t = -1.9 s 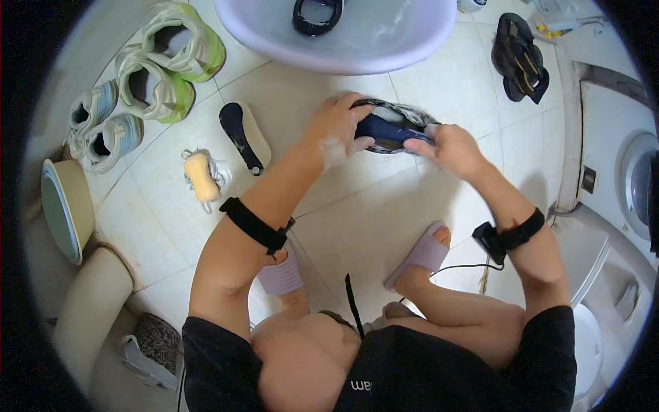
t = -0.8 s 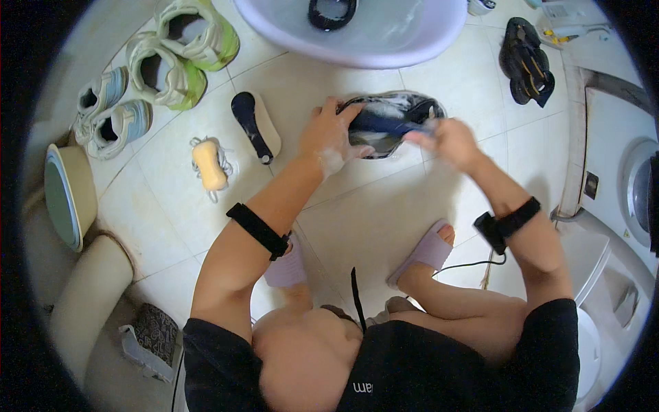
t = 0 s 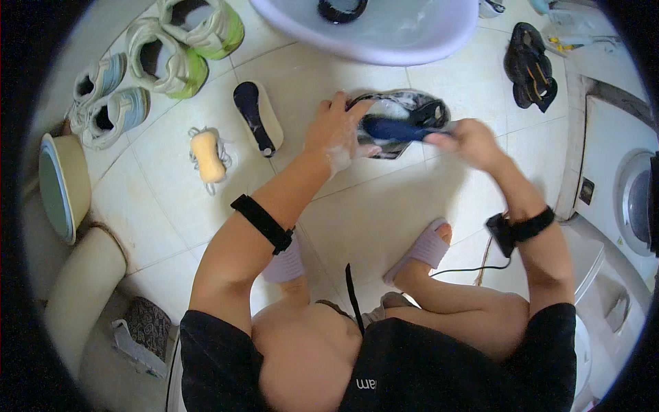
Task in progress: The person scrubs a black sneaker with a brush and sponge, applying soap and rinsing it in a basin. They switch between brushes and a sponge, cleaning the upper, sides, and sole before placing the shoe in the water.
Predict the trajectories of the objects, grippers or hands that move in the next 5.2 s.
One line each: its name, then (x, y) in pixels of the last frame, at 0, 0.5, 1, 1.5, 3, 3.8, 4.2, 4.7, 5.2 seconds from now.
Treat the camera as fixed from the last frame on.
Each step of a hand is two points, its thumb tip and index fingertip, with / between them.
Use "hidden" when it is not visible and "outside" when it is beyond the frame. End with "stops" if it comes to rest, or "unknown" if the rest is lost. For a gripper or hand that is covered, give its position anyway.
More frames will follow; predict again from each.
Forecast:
black sneaker with white sole: (392, 122) (390, 123) (389, 126) (389, 125) (375, 113) (374, 121) (375, 127) (379, 126) (372, 128)
blue long-handled scrub brush: (406, 131) (390, 137) (410, 122) (390, 141) (412, 149) (385, 127) (395, 128) (410, 131) (377, 140)
left hand: (371, 148)/(367, 103) (367, 149)/(366, 104) (367, 152)/(367, 105) (365, 153)/(365, 106) (404, 231)/(405, 176) (342, 152)/(355, 107) (341, 155)/(353, 104) (342, 152)/(353, 104) (341, 157)/(346, 107)
right hand: (427, 136)/(451, 146) (410, 147)/(436, 147) (425, 134)/(455, 148) (407, 150)/(439, 154) (428, 163)/(451, 165) (396, 136)/(433, 131) (411, 129)/(443, 132) (428, 129)/(458, 135) (392, 147)/(424, 141)

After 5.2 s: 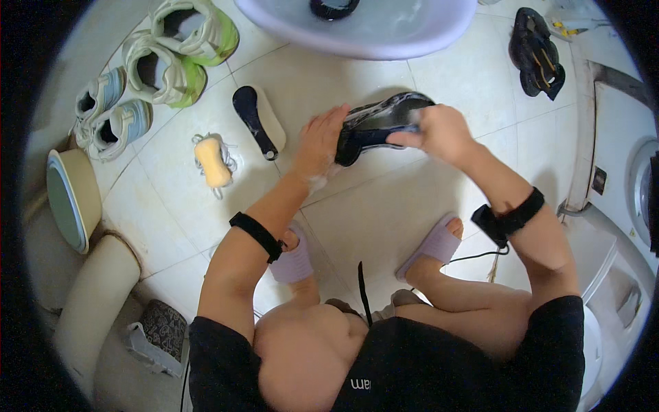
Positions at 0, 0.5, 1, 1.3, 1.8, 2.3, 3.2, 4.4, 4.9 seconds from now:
black sneaker with white sole: (377, 125) (383, 126) (378, 128) (378, 123) (381, 118) (381, 115) stops
blue long-handled scrub brush: (381, 137) (415, 119) (433, 124) (400, 128) (386, 142) (385, 143) (394, 111) (394, 115) (393, 121)
left hand: (347, 155)/(348, 105) (345, 152)/(351, 105) (352, 163)/(336, 143) (343, 137)/(351, 136) (345, 141)/(353, 135) (356, 134)/(353, 125) (353, 119)/(360, 116) (344, 125)/(349, 118) (343, 120)/(356, 120)
right hand: (397, 144)/(430, 136) (432, 116)/(464, 126) (439, 139)/(462, 138) (403, 147)/(429, 143) (393, 162)/(422, 156) (392, 166)/(426, 155) (394, 130)/(418, 141) (386, 139)/(417, 149) (392, 138)/(419, 146)

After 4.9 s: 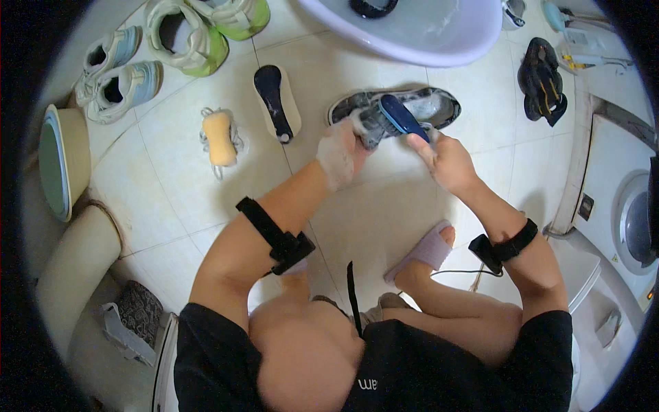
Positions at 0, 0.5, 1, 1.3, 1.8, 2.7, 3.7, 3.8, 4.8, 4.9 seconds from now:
black sneaker with white sole: (394, 112) (391, 113) (394, 111) (392, 113) (390, 113) (410, 111) (410, 120) (410, 120) (395, 128) (397, 128)
blue long-handled scrub brush: (408, 124) (401, 131) (407, 113) (400, 122) (399, 133) (471, 82) (451, 117) (451, 118) (446, 118) (430, 132)
left hand: (358, 116)/(370, 118) (355, 120)/(367, 116) (366, 126)/(374, 116) (364, 132)/(373, 121) (353, 122)/(363, 117) (390, 108)/(373, 94) (404, 171)/(412, 153) (407, 177)/(414, 155) (373, 131)/(380, 131) (371, 129)/(383, 131)
right hand: (407, 139)/(427, 152) (404, 152)/(431, 161) (405, 137)/(433, 145) (405, 144)/(433, 156) (405, 151)/(428, 158) (452, 116)/(465, 110) (424, 137)/(436, 139) (425, 137)/(437, 140) (449, 140)/(455, 132) (432, 156)/(442, 149)

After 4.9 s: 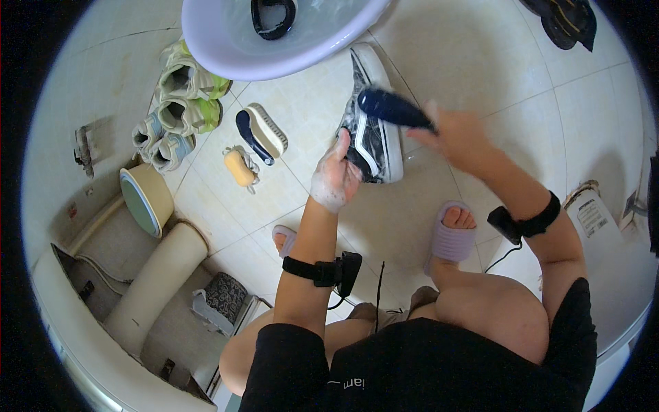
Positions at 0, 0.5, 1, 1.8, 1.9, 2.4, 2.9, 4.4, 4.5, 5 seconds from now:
black sneaker with white sole: (373, 117) (380, 112) (371, 118) (382, 128) (382, 130) (369, 137) (363, 129) stops
blue long-handled scrub brush: (402, 112) (407, 128) (412, 155) (427, 115) (440, 103) (442, 100) (449, 107) (426, 111) (433, 111) (433, 114)
left hand: (340, 129)/(361, 125) (346, 123)/(363, 125) (339, 125)/(360, 124) (370, 138)/(367, 130) (371, 138)/(370, 133) (363, 150)/(366, 143) (387, 154)/(376, 110) (385, 145)/(374, 87) stops
right hand: (407, 140)/(431, 125) (411, 157)/(435, 143) (420, 173)/(444, 156) (436, 132)/(467, 134) (435, 129)/(468, 125) (443, 118)/(467, 121) (451, 116)/(460, 142) (442, 119)/(450, 149) (441, 121)/(450, 153) (442, 122)/(456, 151)

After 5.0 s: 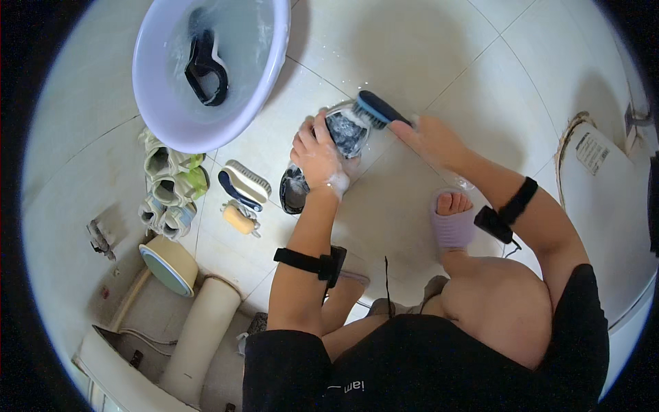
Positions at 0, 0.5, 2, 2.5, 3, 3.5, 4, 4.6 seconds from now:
black sneaker with white sole: (326, 154) (327, 158) (368, 167) (355, 168) (351, 171) (347, 171) (341, 176) (339, 170)
blue long-handled scrub brush: (387, 113) (375, 104) (382, 96) (408, 100) (404, 108) (386, 124) (388, 128) (379, 155)
left hand: (353, 156)/(324, 113) (346, 186)/(321, 112) (377, 145)/(355, 137) (380, 164)/(359, 142) (374, 171)/(356, 150) (368, 173)/(350, 156) (363, 171)/(344, 156) (365, 162)/(344, 149)
right hand: (395, 119)/(424, 139) (390, 124)/(411, 137) (400, 107)/(438, 112) (408, 119)/(444, 129) (407, 125)/(440, 129) (405, 138)/(435, 134) (403, 150)/(432, 140) (398, 149)/(430, 138)

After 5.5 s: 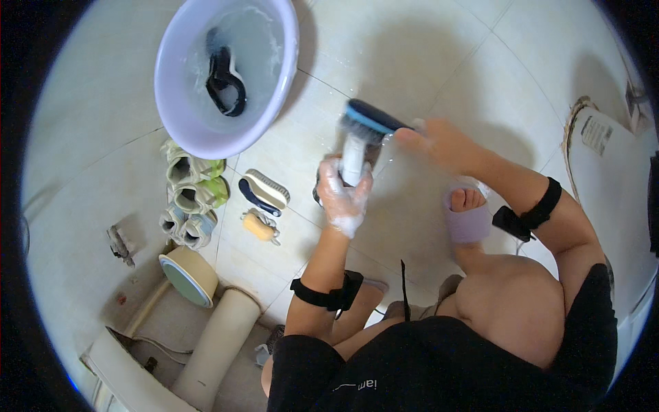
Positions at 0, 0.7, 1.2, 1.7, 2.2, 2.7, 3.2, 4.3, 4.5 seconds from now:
black sneaker with white sole: (353, 167) (351, 158) (348, 158) (345, 155) (332, 148) (343, 131) (340, 123) (338, 132) (333, 135)
blue long-handled scrub brush: (382, 124) (394, 122) (375, 92) (385, 120) (360, 71) (360, 65) (343, 151) (405, 87) (378, 115)
left hand: (368, 168)/(347, 165) (357, 170)/(331, 165) (354, 171)/(329, 168) (351, 171)/(320, 162) (339, 162)/(306, 152) (341, 162)/(294, 121) (345, 155)/(318, 138) (345, 167)/(321, 160) (339, 166)/(313, 160)
right hand: (398, 135)/(421, 147) (399, 129)/(431, 147) (398, 111)/(420, 133) (395, 130)/(413, 151) (393, 121)/(413, 136) (395, 94)/(412, 116) (376, 171)/(419, 145) (407, 114)/(433, 121) (398, 134)/(423, 126)

